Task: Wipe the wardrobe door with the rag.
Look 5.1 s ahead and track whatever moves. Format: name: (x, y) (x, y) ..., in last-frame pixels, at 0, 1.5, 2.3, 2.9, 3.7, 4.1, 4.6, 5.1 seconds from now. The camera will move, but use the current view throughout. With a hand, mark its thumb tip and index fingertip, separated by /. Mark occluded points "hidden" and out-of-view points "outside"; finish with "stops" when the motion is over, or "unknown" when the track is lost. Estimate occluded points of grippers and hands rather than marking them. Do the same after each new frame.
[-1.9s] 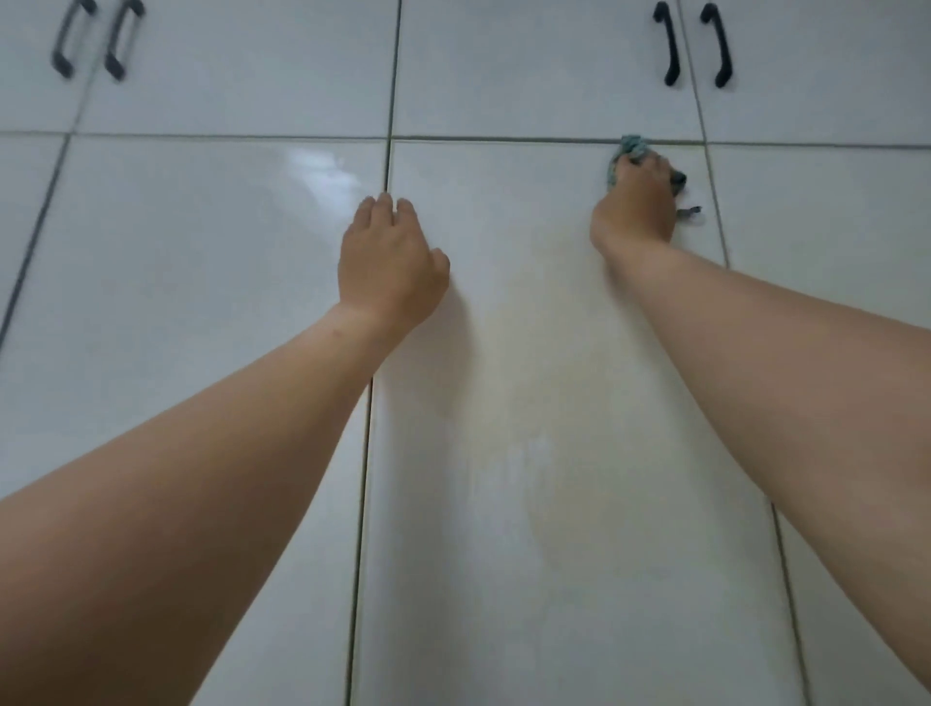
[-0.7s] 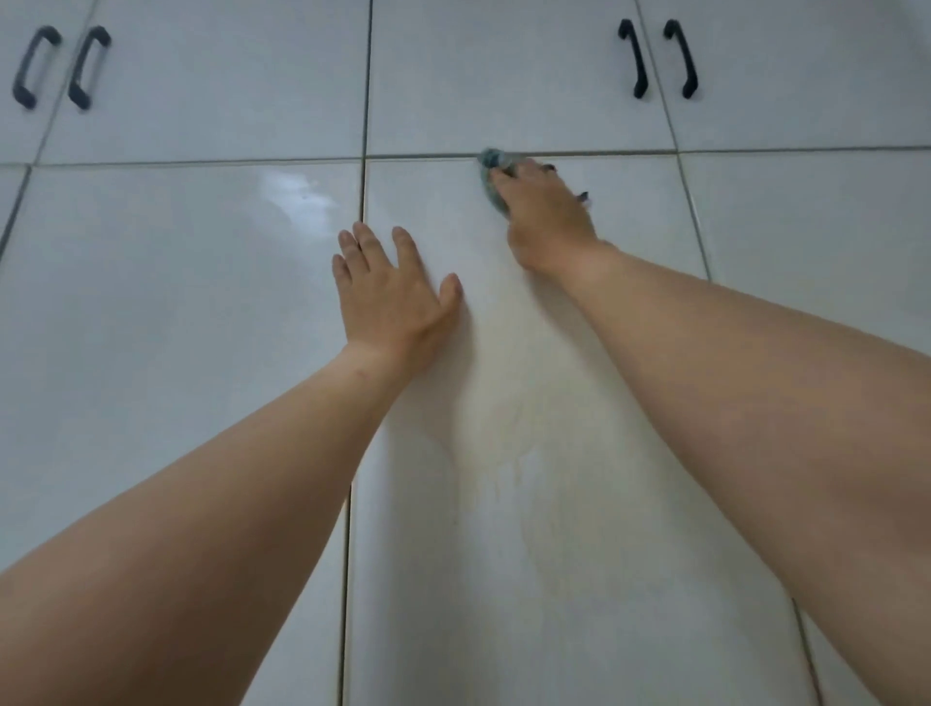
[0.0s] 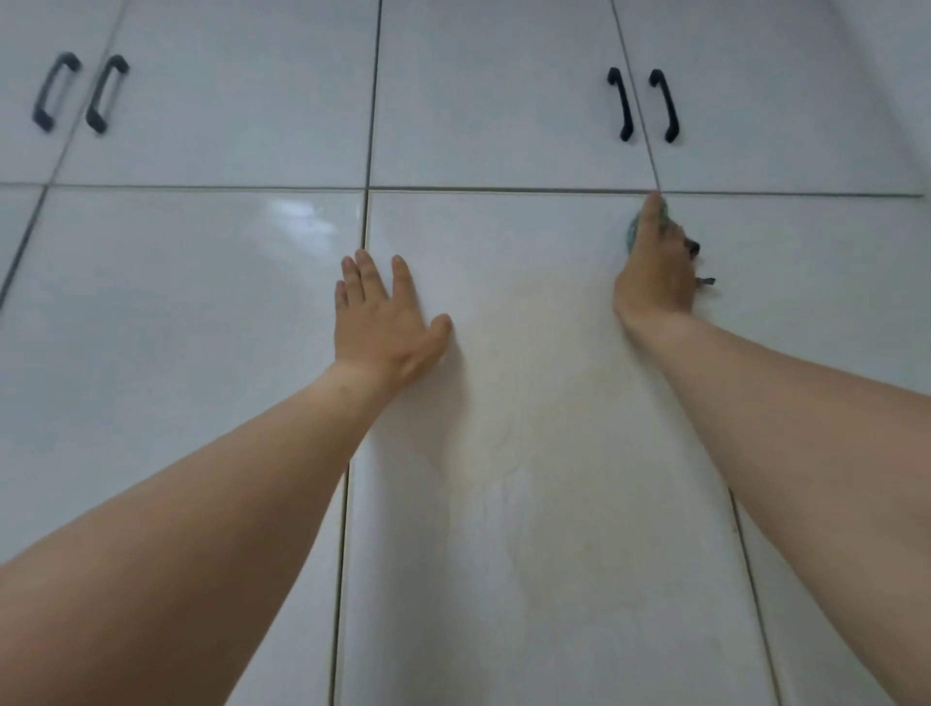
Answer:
blue-gray rag: (652, 229) (456, 250) (418, 315) (645, 321) (666, 348) (351, 333) (373, 327) (443, 371)
left hand: (436, 311)/(387, 254) (405, 370)/(327, 284) (466, 406)/(360, 321) (481, 394)/(408, 325) (516, 387)/(462, 329) (357, 418)/(331, 369) (341, 414)/(328, 363) (424, 403)/(389, 357)
right hand: (649, 264)/(663, 198) (463, 259)/(457, 239) (436, 332)/(426, 299) (653, 344)/(648, 322) (680, 377)/(676, 326) (366, 372)/(354, 323) (386, 338)/(380, 322) (456, 395)/(453, 372)

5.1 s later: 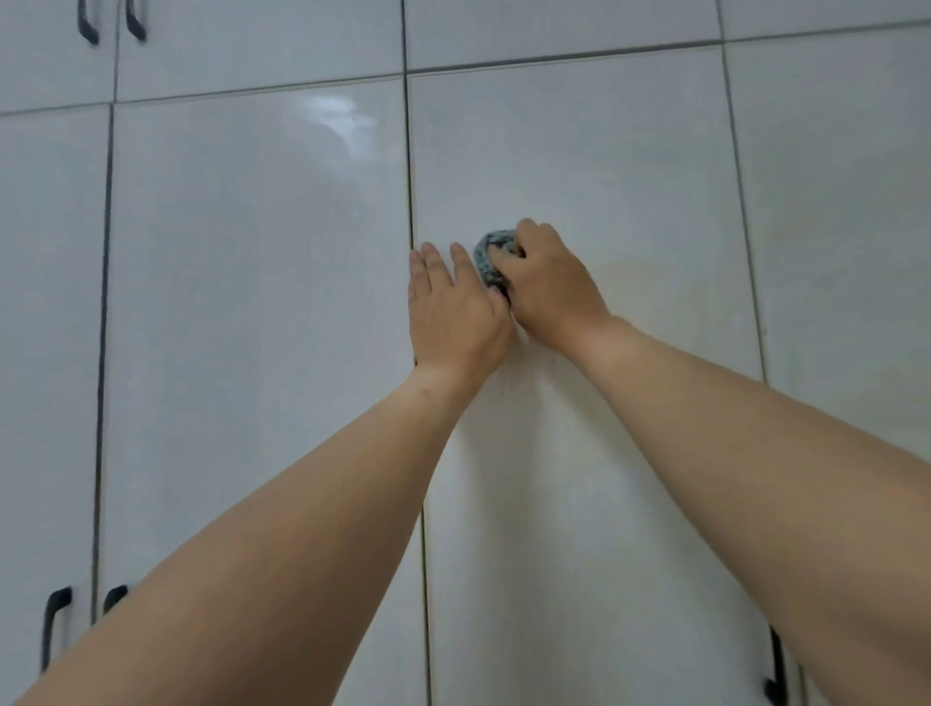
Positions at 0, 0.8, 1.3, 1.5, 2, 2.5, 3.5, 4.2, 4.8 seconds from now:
blue-gray rag: (496, 256) (719, 244) (567, 249) (407, 296) (427, 318) (508, 315) (637, 238) (630, 328) (491, 387)
left hand: (482, 285)/(446, 247) (511, 276)/(458, 240) (398, 315)/(375, 276) (388, 320)/(375, 275) (387, 327)/(375, 278) (389, 327)/(371, 282) (526, 317)/(475, 268) (542, 321)/(505, 273) (420, 364)/(389, 316)
right hand: (509, 277)/(505, 257) (722, 278)/(735, 230) (579, 281)/(574, 238) (430, 318)/(413, 295) (449, 337)/(434, 313) (530, 341)/(516, 306) (644, 268)/(646, 224) (658, 361)/(641, 322) (519, 402)/(501, 372)

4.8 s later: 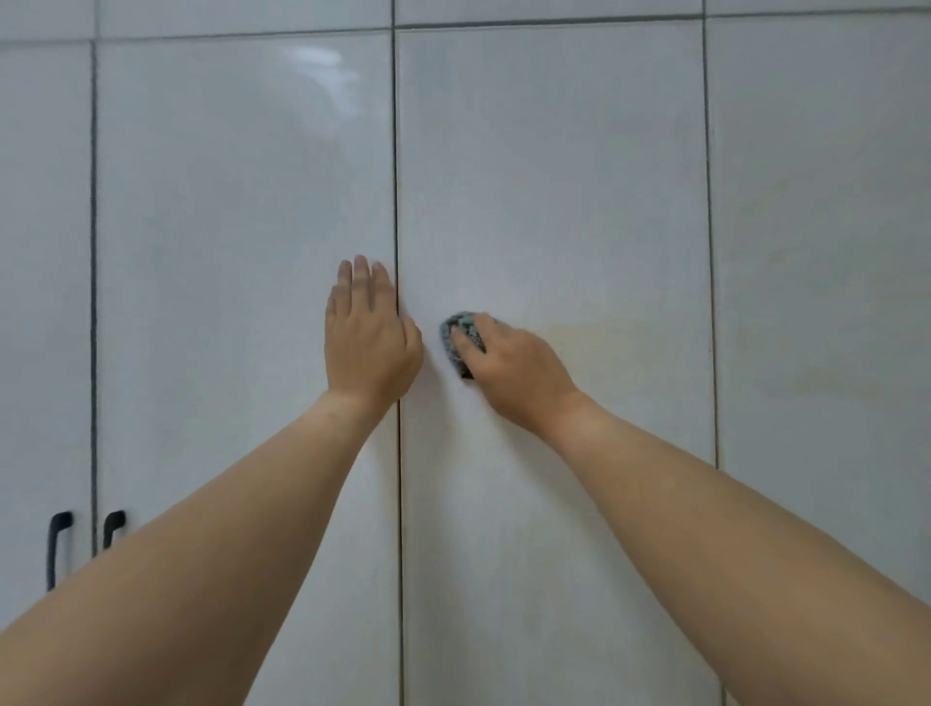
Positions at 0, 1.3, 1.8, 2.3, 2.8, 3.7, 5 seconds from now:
blue-gray rag: (463, 341) (503, 354) (686, 332) (669, 367) (526, 368) (632, 407) (402, 402)
left hand: (397, 316)/(370, 270) (491, 383)/(422, 320) (517, 358)/(432, 320) (456, 398)/(402, 347) (345, 416)/(348, 357) (482, 445)/(462, 356) (364, 463)/(352, 392)
right hand: (487, 355)/(473, 327) (519, 382)/(506, 344) (687, 364)/(690, 318) (669, 402)/(674, 351) (536, 398)/(524, 353) (636, 442)/(651, 384) (413, 427)/(406, 385)

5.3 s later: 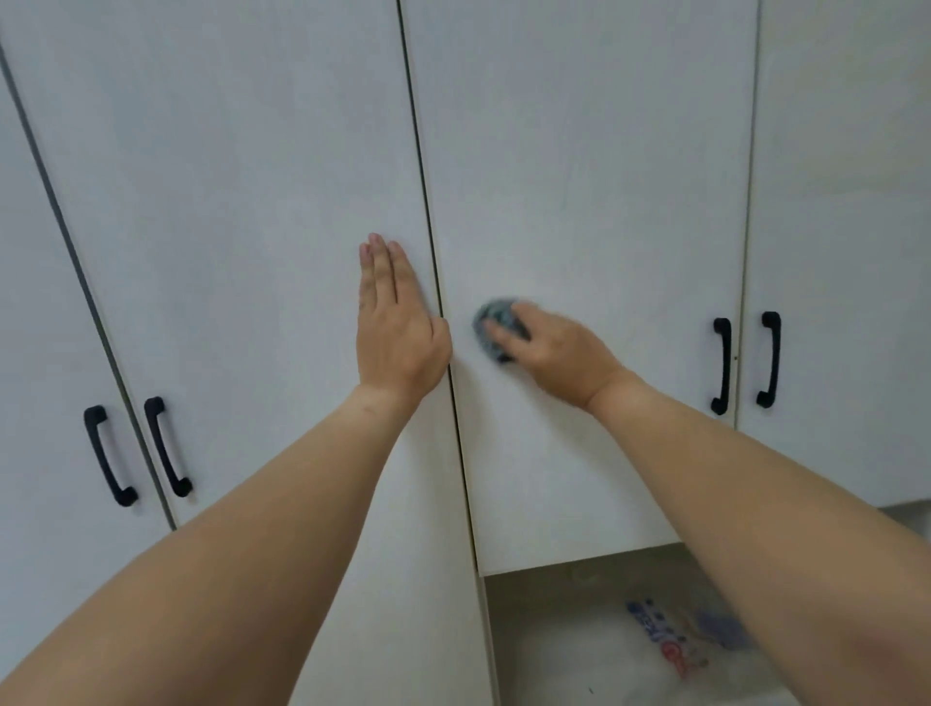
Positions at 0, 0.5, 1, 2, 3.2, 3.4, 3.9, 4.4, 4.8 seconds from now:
blue-gray rag: (500, 329) (721, 266) (705, 297) (483, 427) (739, 401) (753, 373) (574, 419) (477, 379) (544, 446)
left hand: (417, 316)/(383, 248) (559, 306)/(475, 256) (567, 306)/(476, 259) (435, 393)/(401, 320) (661, 373)/(627, 292) (661, 378)/(629, 300) (521, 421)/(493, 356) (431, 447)/(409, 387) (461, 474)/(431, 403)
right hand: (523, 335)/(498, 313) (712, 284)/(731, 244) (702, 326)/(731, 278) (500, 432)/(472, 419) (758, 437)/(745, 397) (761, 394)/(766, 350) (585, 446)/(563, 412) (479, 403)/(464, 376) (541, 466)/(536, 449)

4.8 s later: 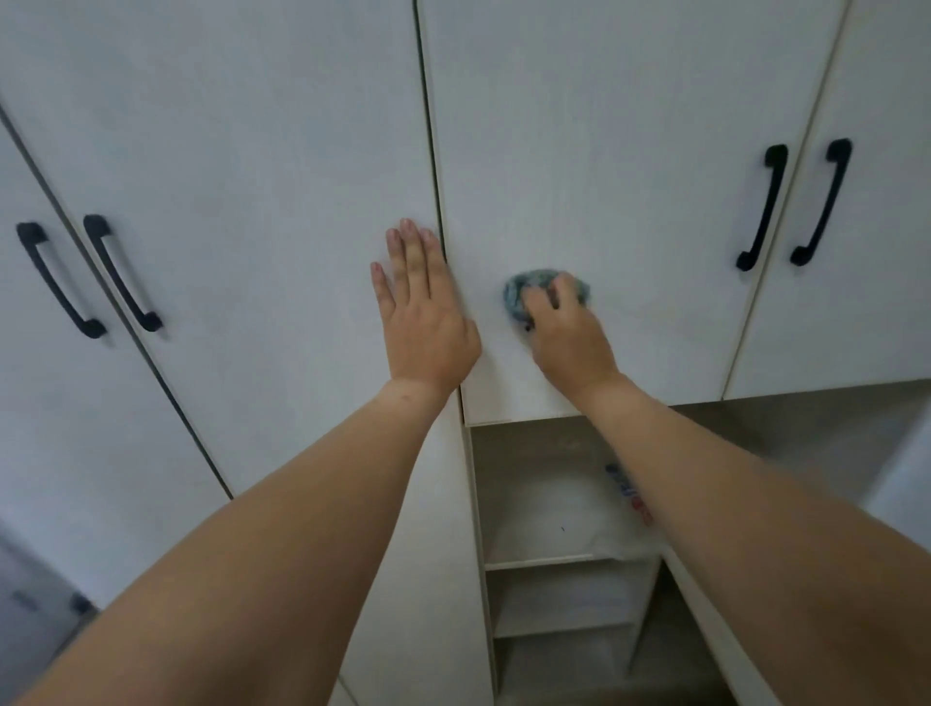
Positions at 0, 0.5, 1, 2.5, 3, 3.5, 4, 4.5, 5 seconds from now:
blue-gray rag: (543, 294) (627, 272) (708, 283) (488, 332) (535, 392) (590, 400) (657, 392) (700, 395) (723, 400)
left hand: (449, 319)/(416, 236) (512, 320)/(469, 246) (587, 339)/(567, 262) (444, 394)/(424, 365) (483, 418)/(472, 404) (555, 417)/(564, 419) (625, 401)/(633, 405) (682, 397)/(690, 406) (702, 399)/(714, 384)
right hand: (537, 315)/(532, 299) (618, 297)/(618, 275) (702, 302)/(705, 286) (477, 356)/(476, 340) (535, 418)/(526, 402) (590, 433)/(583, 411) (653, 419)/(649, 398) (699, 415)/(706, 404) (730, 412)/(733, 401)

